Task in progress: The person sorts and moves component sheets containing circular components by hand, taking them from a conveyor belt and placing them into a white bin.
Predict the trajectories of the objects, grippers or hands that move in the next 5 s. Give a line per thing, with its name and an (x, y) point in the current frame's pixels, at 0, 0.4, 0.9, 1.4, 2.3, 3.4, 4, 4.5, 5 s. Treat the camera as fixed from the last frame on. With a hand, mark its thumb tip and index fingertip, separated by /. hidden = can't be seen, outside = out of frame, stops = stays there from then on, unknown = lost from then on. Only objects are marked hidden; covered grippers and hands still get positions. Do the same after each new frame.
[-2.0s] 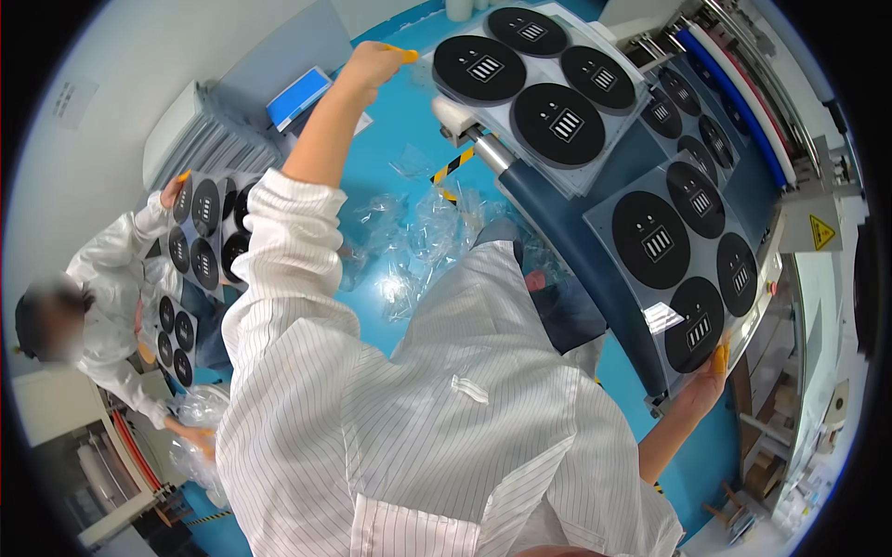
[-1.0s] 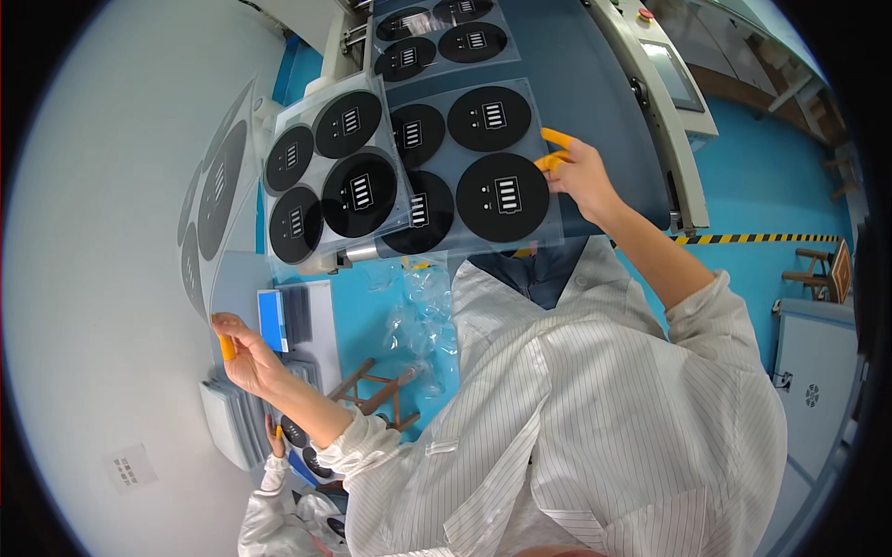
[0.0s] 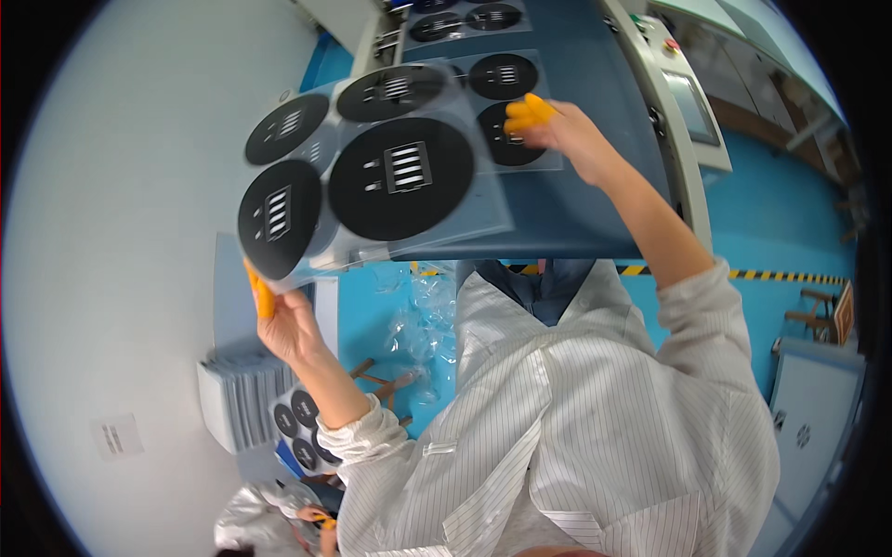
clear sheet with four black discs: (341, 150) (434, 130) (570, 92) (556, 138) (488, 178) (470, 127) (472, 110) (466, 85) (468, 81)
clear sheet with four black discs: (347, 173) (347, 173) (347, 173) (340, 165) (234, 176) (306, 175) (255, 182) (259, 189) (295, 175)
left hand: (256, 290)/(252, 262) (328, 260)/(329, 235) (293, 271)/(290, 268) (263, 254)/(265, 243) (231, 307)/(223, 295) (244, 298)/(242, 281) (230, 318)/(227, 306) (237, 321)/(230, 308) (255, 309)/(251, 293)
right hand: (533, 114)/(517, 111) (592, 112)/(569, 96) (691, 139)/(671, 122) (675, 154)/(658, 133) (588, 189)/(580, 157) (547, 107)/(549, 108) (564, 113)/(564, 100) (553, 77)/(546, 79) (540, 76)/(535, 61)

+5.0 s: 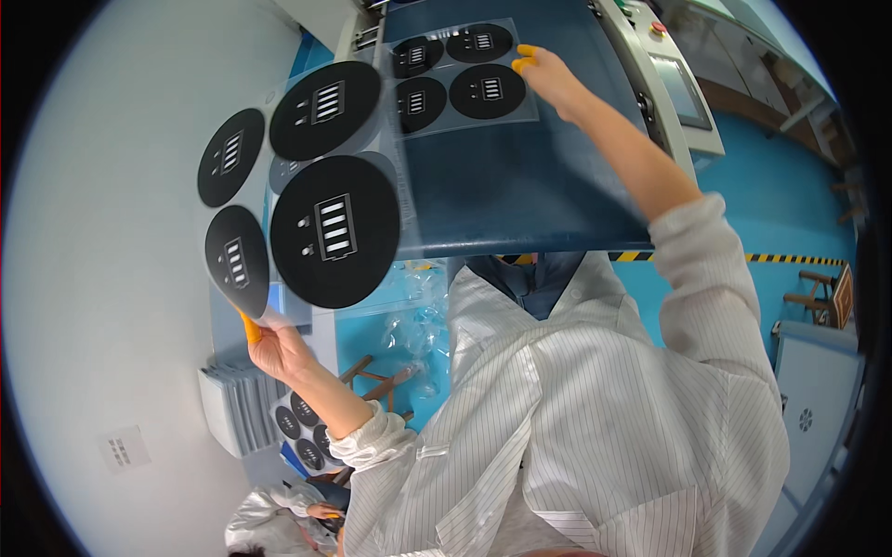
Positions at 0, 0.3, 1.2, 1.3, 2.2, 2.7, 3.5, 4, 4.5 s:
clear sheet with four black discs: (449, 74) (443, 57) (425, 6) (425, 6) (425, 6) (425, 6) (425, 6) hidden hidden
clear sheet with four black discs: (276, 178) (363, 141) (552, 119) (543, 130) (450, 120) (445, 89) (433, 36) stops
clear sheet with four black discs: hidden hidden (326, 174) (316, 174) (224, 213) (250, 201) (353, 160) (449, 114) (554, 112)
left hand: (244, 314)/(239, 299) (276, 283)/(273, 256) (267, 275)/(267, 267) (251, 271)/(253, 259) (212, 342)/(202, 330) (224, 338)/(219, 330) (261, 300)/(258, 288) (308, 261)/(312, 249) (273, 263)/(273, 264)
right hand: (522, 65)/(516, 50) (539, 121)/(510, 117) (680, 150)/(661, 133) (673, 160)/(654, 138) (535, 128)/(533, 113) (510, 81)/(521, 83) (507, 138)/(476, 145) (585, 120)/(561, 95) (665, 143)/(649, 120)

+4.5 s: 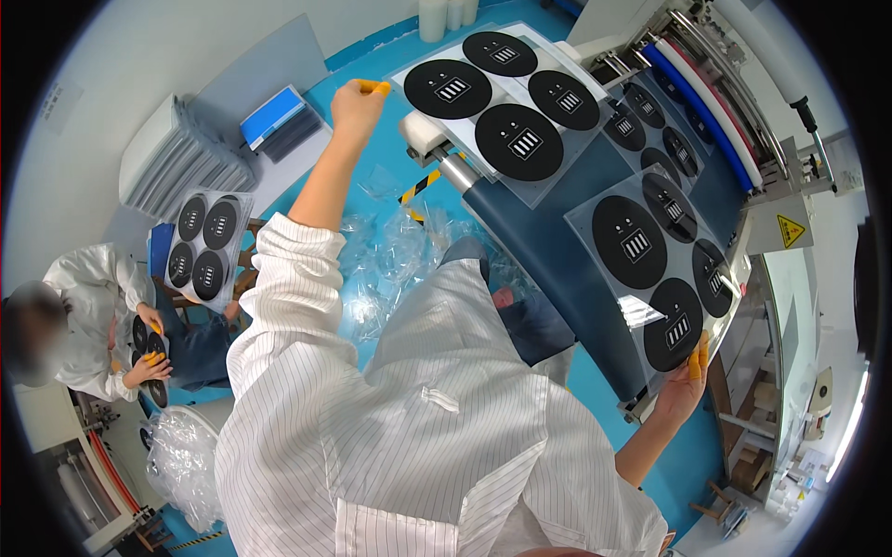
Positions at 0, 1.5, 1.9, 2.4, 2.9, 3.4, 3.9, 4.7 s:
clear sheet with four black discs: (666, 265) (596, 172) (620, 160) (646, 142) stops
clear sheet with four black discs: (507, 97) outside (466, 40) (627, 178) (673, 266) (640, 258) (609, 247) (602, 182)
left hand: (382, 90)/(377, 90) (307, 103)/(319, 86) (325, 99)/(343, 83) (462, 138)/(476, 135) (553, 230)/(561, 233) (472, 217)/(483, 222) (464, 223)/(474, 228) (454, 217)/(464, 221)
right hand: (700, 358)/(705, 338) (650, 229)/(648, 236) (677, 221)/(680, 223) (686, 313)/(684, 282) (701, 366)/(709, 346) (682, 347)/(687, 329) (654, 332)/(659, 312) (647, 250)/(646, 241)

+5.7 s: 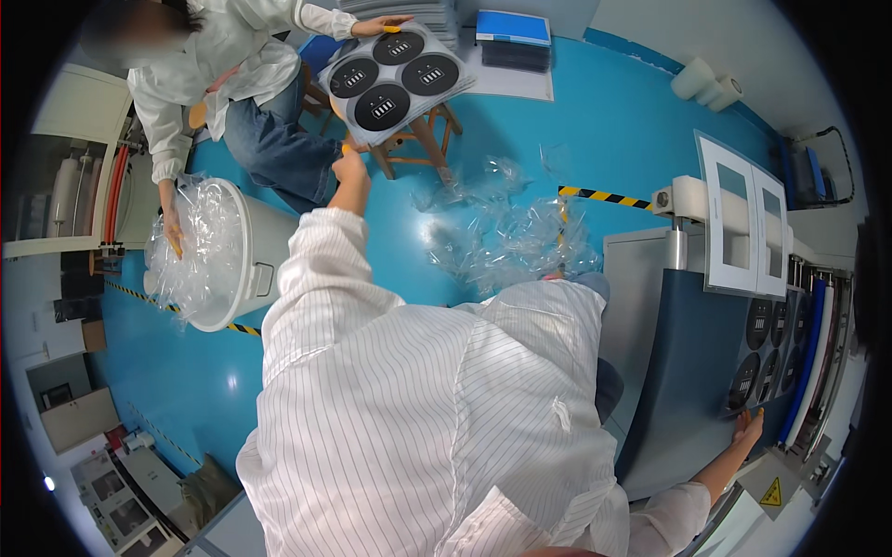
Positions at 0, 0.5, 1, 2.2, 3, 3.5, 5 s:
clear sheet with four black discs: (764, 355) (786, 346) (786, 346) (786, 346) (786, 346) hidden hidden
stack of clear sheets with black discs: (392, 77) (389, 76) (404, 48) (768, 248) (753, 243) stops
clear sheet with four black discs: hidden hidden hidden (786, 262) (752, 225) (797, 259) (758, 355)
left hand: (347, 148)/(351, 159) (356, 125)/(361, 134) (384, 107)/(386, 91) (707, 258)/(701, 261) (670, 122)/(669, 113) (712, 111)/(720, 115) (694, 213)/(700, 215)
right hand: (762, 410)/(755, 409) (726, 482)/(725, 473) (724, 480)/(725, 466) (709, 370)/(714, 349) (702, 351)/(712, 330) (720, 355)/(729, 340) (705, 417)/(713, 408)

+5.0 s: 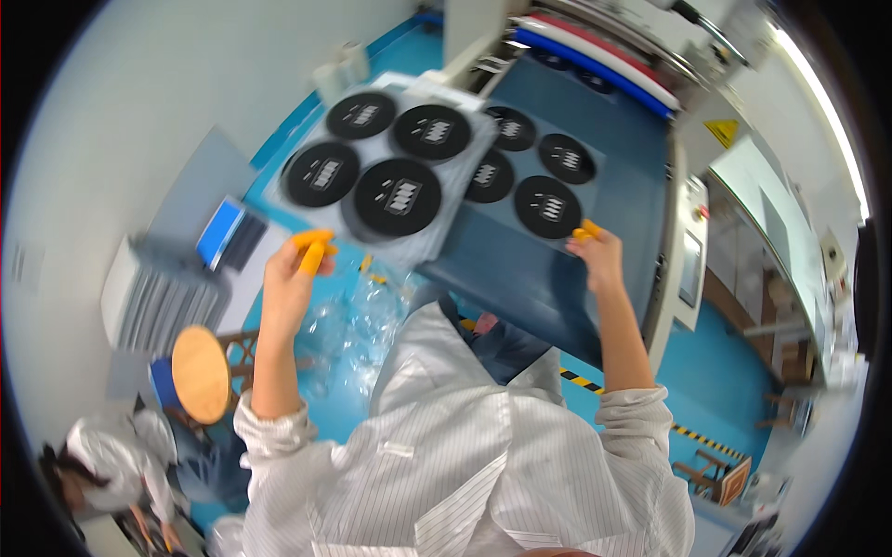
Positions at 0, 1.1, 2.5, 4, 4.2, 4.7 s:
clear sheet with four black discs: (527, 167) (554, 119) (563, 79) (563, 79) (563, 79) hidden
clear sheet with four black discs: (379, 152) (382, 149) (569, 270) (504, 194) (518, 195) (549, 194)
left hand: (318, 246)/(328, 235) (270, 178)/(274, 184) (445, 297)/(450, 269) (258, 221)/(256, 217) (256, 223)/(253, 220) (244, 214)/(241, 216)
right hand: (585, 239)/(582, 224) (605, 152)/(604, 164) (623, 335)/(631, 313) (568, 228)/(573, 227) (563, 228)/(575, 219) (562, 216)/(577, 208)

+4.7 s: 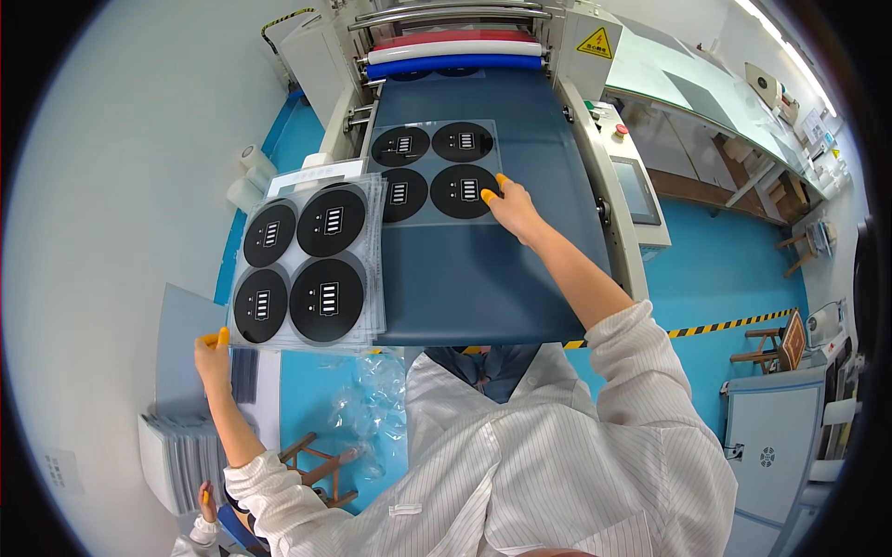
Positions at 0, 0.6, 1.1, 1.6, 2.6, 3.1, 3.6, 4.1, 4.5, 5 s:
clear sheet with four black discs: (431, 166) (435, 127) (435, 127) (435, 127) (435, 127) hidden hidden hidden hidden hidden
clear sheet with four black discs: (297, 260) (282, 251) (393, 200) (500, 224) (431, 162) (436, 161) (427, 152) stops
clear sheet with four black discs: hidden hidden hidden (299, 254) (299, 254) (311, 243) (306, 251) (311, 223) (468, 214) (478, 234)
left hand: (215, 333)/(214, 336) (197, 335)/(201, 329) (274, 316)/(277, 305) (364, 326)/(366, 313) (246, 364)/(248, 354) (233, 337)/(229, 332) (229, 327)/(230, 336) (200, 321)/(208, 314) (348, 315)/(347, 306) (282, 313)/(286, 307)
right hand: (490, 194)/(502, 179) (467, 171)/(464, 157) (536, 241)/(512, 214) (590, 262)/(584, 237) (496, 172)/(495, 175) (504, 172)/(508, 160) (393, 302)/(390, 292) (445, 268)/(417, 252) (591, 279)/(585, 249) (565, 287)/(559, 258)

